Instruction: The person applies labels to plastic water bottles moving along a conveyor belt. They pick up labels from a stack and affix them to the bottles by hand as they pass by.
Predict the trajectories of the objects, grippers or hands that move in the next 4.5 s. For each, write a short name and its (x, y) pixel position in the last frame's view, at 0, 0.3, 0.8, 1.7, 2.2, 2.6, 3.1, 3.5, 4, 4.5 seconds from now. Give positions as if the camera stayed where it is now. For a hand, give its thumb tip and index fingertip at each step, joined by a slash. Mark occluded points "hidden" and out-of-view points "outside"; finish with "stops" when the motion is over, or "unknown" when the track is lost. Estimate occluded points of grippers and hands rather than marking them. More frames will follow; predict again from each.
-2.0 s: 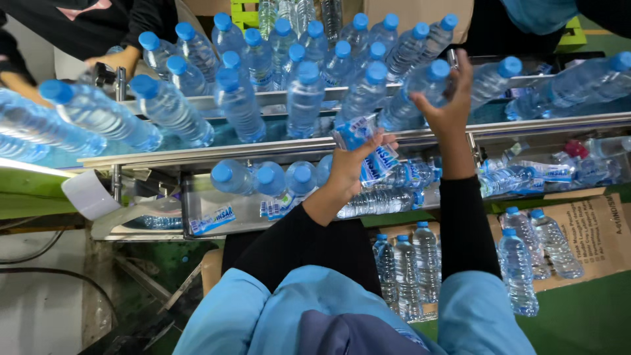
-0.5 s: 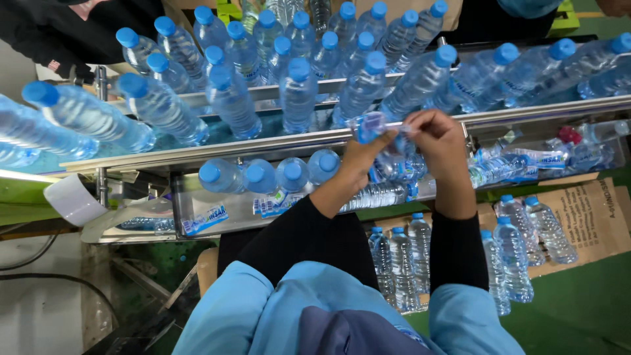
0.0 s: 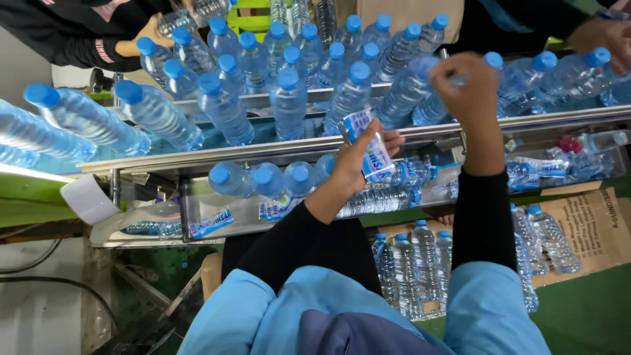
stack of blue and white labels: (369, 146) (373, 153) (382, 155) (389, 154) (379, 150) (376, 153) (368, 151) (360, 144) (360, 149) (334, 143)
blue and white sleeve label: (432, 71) (458, 61) (485, 70) hidden hidden hidden hidden hidden hidden hidden
blue and white sleeve label: hidden hidden hidden (490, 72) (476, 89) hidden hidden hidden hidden hidden
blue and white sleeve label: hidden hidden hidden hidden hidden (400, 146) (408, 64) (413, 87) hidden hidden
blue and white sleeve label: hidden hidden hidden hidden hidden hidden hidden hidden (387, 119) (382, 90)
left hand: (377, 123)/(388, 130) (383, 136)/(392, 138) (399, 152)/(404, 139) (398, 131)/(408, 139) (398, 140)/(401, 136) (394, 132)/(388, 139) (374, 129)/(387, 137) (373, 130)/(378, 134) (365, 125)/(375, 132) (347, 136)/(349, 121)
right hand: (436, 67)/(434, 74) (444, 63)/(457, 77) (471, 63)/(524, 36) (490, 90)/(503, 90) (446, 94)/(521, 63) (432, 119)/(429, 117) (401, 76)/(407, 72) (402, 95)/(444, 62) (409, 105)/(411, 116) (371, 88)/(398, 55)

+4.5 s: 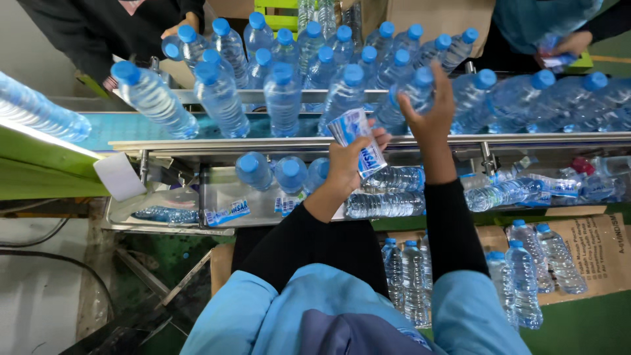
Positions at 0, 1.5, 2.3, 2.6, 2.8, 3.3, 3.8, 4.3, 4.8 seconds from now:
stack of blue and white labels: (359, 144) (375, 151) (372, 153) (372, 149) (373, 147) (388, 158) (376, 151) (378, 151) (364, 151)
blue and white sleeve label: hidden hidden (463, 62) (461, 72) (467, 95) hidden hidden hidden hidden
blue and white sleeve label: hidden hidden hidden hidden hidden (459, 135) (492, 93) hidden hidden
blue and white sleeve label: hidden hidden hidden hidden hidden hidden hidden (401, 147) (406, 74)
left hand: (373, 138)/(375, 123) (393, 142)/(391, 142) (387, 143)/(390, 136) (382, 147)/(392, 133) (390, 138)/(396, 141) (401, 133)/(410, 145) (391, 145)/(397, 133) (397, 134)/(390, 130) (374, 144)/(383, 133)
right hand: (401, 93)/(433, 63) (388, 155)/(410, 126) (470, 81)/(470, 69) (458, 63)/(461, 60) (454, 97)/(500, 72) (457, 128)/(465, 136) (480, 88)/(515, 68) (409, 133)/(412, 137) (401, 71)/(408, 66)

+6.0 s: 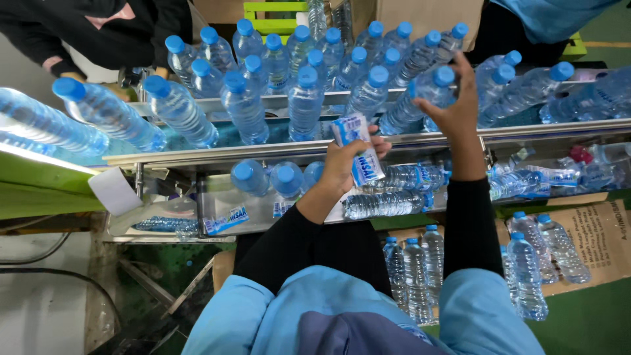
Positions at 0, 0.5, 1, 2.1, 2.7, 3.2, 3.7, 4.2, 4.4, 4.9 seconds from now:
stack of blue and white labels: (359, 149) (370, 152) (359, 146) (367, 144) (361, 143) (362, 146) (370, 152) (403, 165) (401, 161) (390, 154)
blue and white sleeve label: hidden (394, 146) (395, 81) hidden hidden hidden hidden hidden hidden hidden
blue and white sleeve label: hidden hidden hidden hidden (382, 145) (417, 60) (461, 81) hidden hidden hidden
blue and white sleeve label: hidden hidden hidden hidden hidden hidden hidden hidden (422, 161) (449, 60)
left hand: (371, 145)/(378, 132) (389, 135)/(385, 141) (370, 141)/(376, 127) (379, 136)/(384, 124) (382, 127)/(373, 135) (366, 121)/(380, 128) (375, 126)/(390, 134) (425, 151)/(426, 154) (421, 146)/(412, 147) (396, 127)/(410, 138)
right hand: (414, 99)/(457, 52) (404, 139)/(409, 141) (384, 82)/(401, 51) (415, 80)/(445, 54) (382, 143)/(394, 128) (404, 73)/(410, 66) (458, 73)/(460, 71) (466, 108)/(541, 89) (422, 152)/(428, 155) (435, 66)/(436, 62)

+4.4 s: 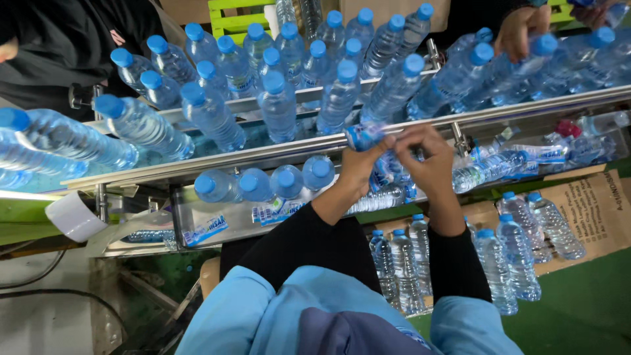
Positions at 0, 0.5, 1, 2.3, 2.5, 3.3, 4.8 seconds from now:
stack of blue and white labels: (373, 154) (357, 148) (362, 150) (353, 146) (355, 146) (335, 146) (335, 148)
blue and white sleeve label: (392, 153) (404, 45) (430, 76) hidden hidden hidden hidden
left hand: (390, 137)/(383, 138) (359, 121)/(377, 129) (373, 145)/(380, 131) (370, 139)/(369, 124) (375, 130)/(374, 128) (343, 136)/(352, 123) (340, 131)/(339, 126)
right hand: (390, 144)/(395, 146) (391, 53)/(390, 48) (407, 80)/(461, 47) (402, 88)/(461, 57) (386, 121)/(410, 94) (361, 88)/(411, 47) (377, 116)/(434, 79)

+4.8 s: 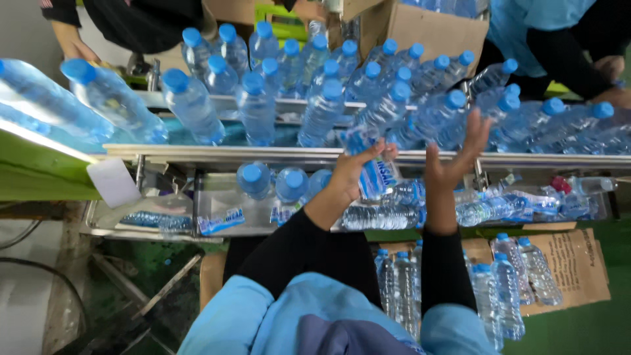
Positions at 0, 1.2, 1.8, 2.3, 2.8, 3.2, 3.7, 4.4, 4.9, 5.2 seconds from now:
stack of blue and white labels: (373, 165) (347, 166) (353, 175) (370, 179) (384, 181) (389, 173) (382, 166) (375, 158) (376, 161) (379, 163)
blue and white sleeve label: hidden (468, 86) (471, 114) hidden hidden hidden hidden hidden hidden hidden
blue and white sleeve label: hidden hidden hidden (395, 189) (449, 101) hidden hidden hidden hidden hidden
blue and white sleeve label: hidden hidden hidden hidden hidden hidden hidden (400, 156) (446, 90) (489, 98)
left hand: (383, 150)/(377, 145) (355, 156)/(363, 144) (366, 165)/(368, 151) (389, 175)/(383, 170) (396, 175)/(404, 161) (412, 156)/(401, 159) (389, 135)/(400, 149) (397, 146)/(389, 144) (386, 158)/(396, 142) (389, 158)/(400, 144)
right hand: (429, 143)/(488, 120) (464, 101)/(469, 92) (451, 107)/(500, 90) (406, 184)/(412, 183) (443, 98)/(450, 94) (453, 139)/(534, 122) (415, 108)/(424, 110) (406, 151)/(410, 154) (455, 90)/(454, 91) (509, 100)/(499, 99)

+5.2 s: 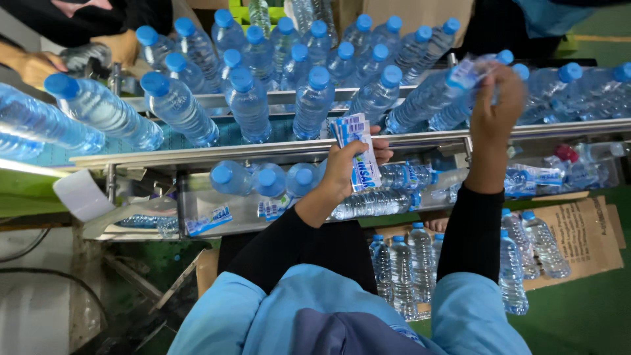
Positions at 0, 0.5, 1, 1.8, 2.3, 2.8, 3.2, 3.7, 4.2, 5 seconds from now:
stack of blue and white labels: (358, 152) (368, 158) (383, 155) (388, 149) (390, 148) (393, 155) (392, 151) (384, 152) (375, 151) (373, 146)
blue and white sleeve label: (469, 73) (438, 70) hidden hidden hidden hidden hidden hidden hidden hidden
blue and white sleeve label: hidden hidden hidden (423, 134) (459, 90) hidden hidden hidden hidden hidden
blue and white sleeve label: hidden hidden hidden hidden hidden (415, 152) (433, 117) (453, 92) hidden hidden
left hand: (367, 146)/(379, 130) (376, 150)/(389, 136) (404, 146)/(407, 140) (404, 134)/(398, 132) (406, 141)/(410, 131) (406, 140)/(398, 147) (404, 124)/(410, 139) (398, 143)/(402, 133) (399, 132)/(393, 144) (386, 135)/(382, 133)
right hand: (491, 74)/(481, 74) (455, 78)/(441, 87) (430, 104)/(503, 88) (435, 136)/(440, 134) (445, 87)/(476, 60) (436, 133)/(441, 138) (455, 114)/(461, 115) (434, 94)/(481, 61) (422, 135)/(427, 136) (384, 150)/(422, 107)

